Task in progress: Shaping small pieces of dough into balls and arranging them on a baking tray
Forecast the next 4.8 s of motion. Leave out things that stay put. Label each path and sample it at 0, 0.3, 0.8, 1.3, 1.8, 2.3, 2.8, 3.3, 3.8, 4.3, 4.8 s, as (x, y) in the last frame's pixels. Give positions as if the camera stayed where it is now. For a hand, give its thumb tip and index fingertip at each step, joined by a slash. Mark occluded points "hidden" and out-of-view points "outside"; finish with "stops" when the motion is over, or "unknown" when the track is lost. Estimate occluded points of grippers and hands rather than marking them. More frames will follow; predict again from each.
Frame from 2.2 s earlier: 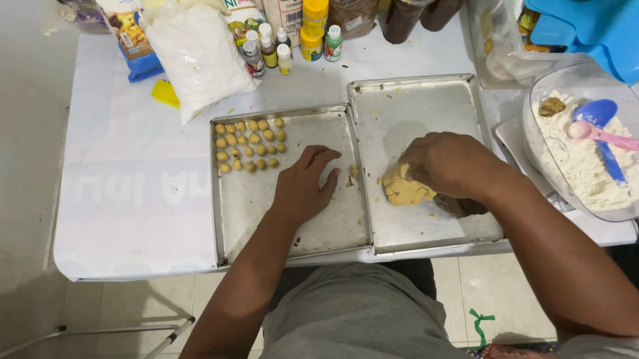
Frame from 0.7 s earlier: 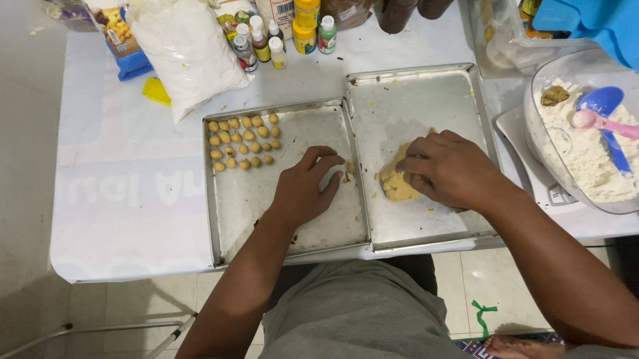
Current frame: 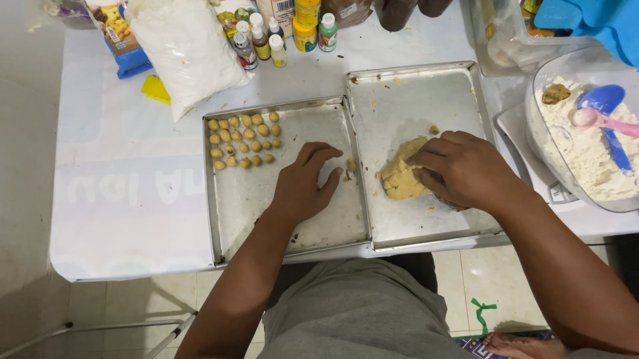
small yellow dough ball: hidden hidden (408, 162) (389, 168) (363, 177) hidden hidden hidden hidden hidden hidden
left hand: (336, 168)/(340, 154) (333, 169)/(336, 153) (330, 167)/(333, 151) (331, 169)/(334, 155) (300, 127)/(336, 128) (244, 130)/(295, 108) (253, 129)/(300, 114) (272, 124)/(296, 120) (237, 134)/(291, 104) (232, 137)/(282, 103) (230, 135)/(286, 98)
right hand: (419, 169)/(418, 166) (420, 172)/(421, 167) (419, 172)/(418, 157) (425, 161)/(429, 154) (340, 170)/(327, 159) (281, 184)/(279, 137) (294, 189)/(276, 173) (299, 171)/(283, 165) (279, 193)/(269, 157) (275, 218)/(257, 176) (273, 215)/(258, 173)

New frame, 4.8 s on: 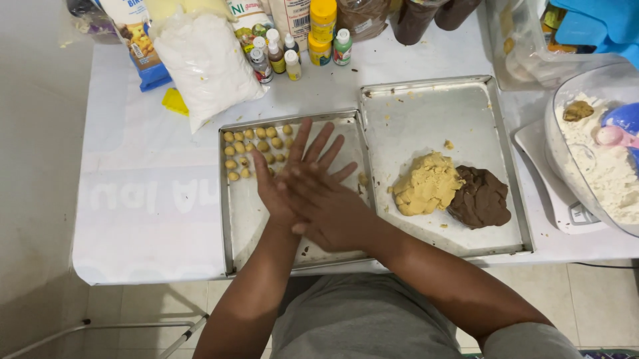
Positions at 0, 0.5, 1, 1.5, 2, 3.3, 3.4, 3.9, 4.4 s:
small yellow dough ball: hidden hidden hidden hidden hidden hidden hidden (269, 168) (287, 172)
left hand: (249, 153)/(303, 118) (239, 158)/(286, 115) (229, 158)/(276, 112) (229, 160)/(280, 112) (231, 157)/(276, 112) (320, 184)/(328, 183) (314, 189)/(328, 185) (272, 177)/(264, 158) (287, 179)/(288, 165)
right hand: (288, 232)/(275, 191) (294, 222)/(281, 187) (302, 209)/(291, 175) (302, 205)/(293, 170) (294, 227)/(276, 198) (314, 190)/(315, 149) (315, 191)/(316, 149) (329, 180)/(324, 143) (334, 177)/(325, 146)

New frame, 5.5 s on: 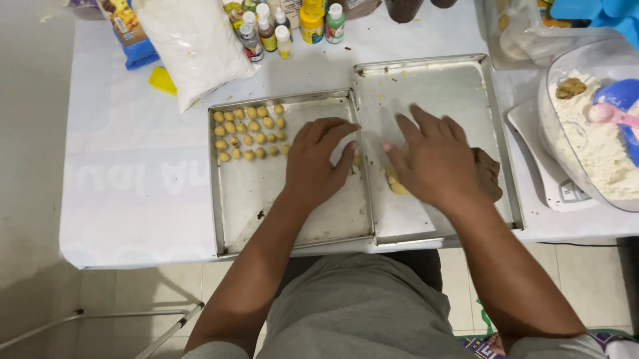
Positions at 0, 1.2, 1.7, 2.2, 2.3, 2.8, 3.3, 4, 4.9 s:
small yellow dough ball: hidden hidden (436, 146) (447, 135) (440, 144) (441, 134) (344, 143) hidden hidden
left hand: (350, 141)/(355, 126) (350, 151)/(356, 143) (350, 152)/(356, 146) (349, 152)/(356, 147) (349, 152)/(355, 147) (348, 152)/(354, 145) (310, 114)/(339, 109) (288, 117)/(319, 112) (260, 121)/(312, 97)
right hand: (385, 148)/(397, 119) (426, 140)/(438, 138) (439, 147)/(442, 136) (447, 133)/(450, 133) (441, 144)/(446, 136) (442, 143)/(446, 130) (351, 149)/(343, 135) (312, 155)/(315, 156) (293, 200)/(275, 164)

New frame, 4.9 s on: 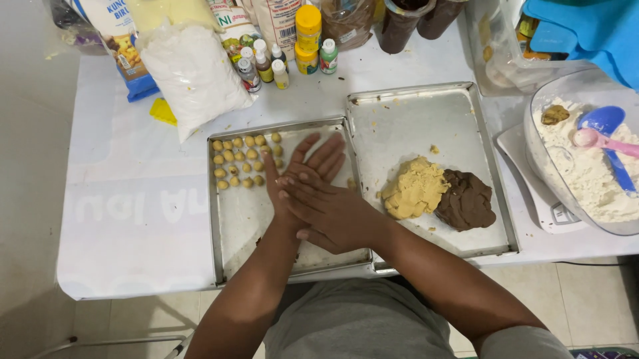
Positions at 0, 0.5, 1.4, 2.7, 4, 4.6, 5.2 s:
left hand: (262, 152)/(311, 128) (221, 160)/(262, 119) (250, 153)/(302, 125) (237, 159)/(287, 125) (238, 154)/(288, 124) stops
right hand: (295, 231)/(277, 197) (295, 227)/(278, 198) (288, 231)/(271, 195) (295, 211)/(286, 175) (299, 220)/(283, 194) (300, 204)/(290, 172) (293, 218)/(280, 184)

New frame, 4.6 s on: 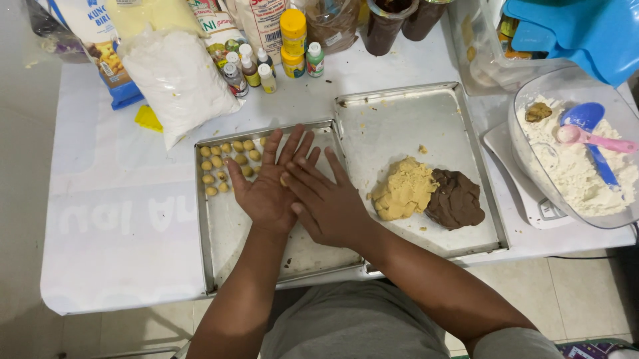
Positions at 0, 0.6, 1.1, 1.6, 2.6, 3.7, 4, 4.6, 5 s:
small yellow dough ball: (285, 179) hidden hidden hidden (283, 184) (279, 191) (282, 186) (278, 191) (277, 188)
left hand: (228, 163)/(279, 131) (229, 161)/(279, 130) (228, 161)/(277, 130) (230, 161)/(279, 131) (226, 162)/(273, 129) (218, 167)/(263, 131) (219, 166)/(265, 131) (221, 162)/(264, 135) (218, 164)/(257, 136)
right hand: (290, 209)/(278, 177) (283, 224)/(269, 189) (287, 213)/(277, 180) (285, 226)/(272, 194) (287, 212)/(277, 183) (289, 217)/(277, 190) (290, 213)/(279, 181) (289, 220)/(269, 199) (292, 220)/(272, 201)

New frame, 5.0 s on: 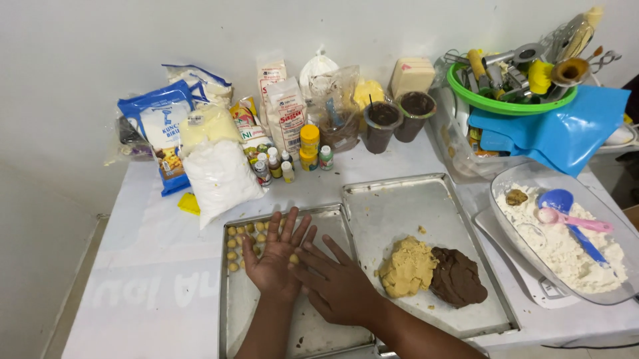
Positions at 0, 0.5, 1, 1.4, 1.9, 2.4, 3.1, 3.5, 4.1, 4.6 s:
small yellow dough ball: (294, 258) (301, 269) (305, 280) (305, 273) (313, 240) (306, 226) (295, 221) stops
left hand: (245, 237)/(279, 214) (259, 235)/(293, 216) (247, 237)/(281, 221) (226, 253)/(253, 236) (203, 268)/(239, 246) (193, 267)/(229, 246) (204, 262)/(240, 246) (258, 258)/(293, 259) (290, 267)/(312, 274) (330, 257)/(330, 253)
right hand: (306, 287)/(289, 269) (311, 283)/(300, 277) (308, 281)/(305, 278) (305, 280)/(306, 269) (314, 248)/(314, 235) (306, 233)/(305, 223) (302, 260)/(295, 245) (398, 273)/(394, 252) (419, 230)/(418, 220) (424, 227)/(422, 225)

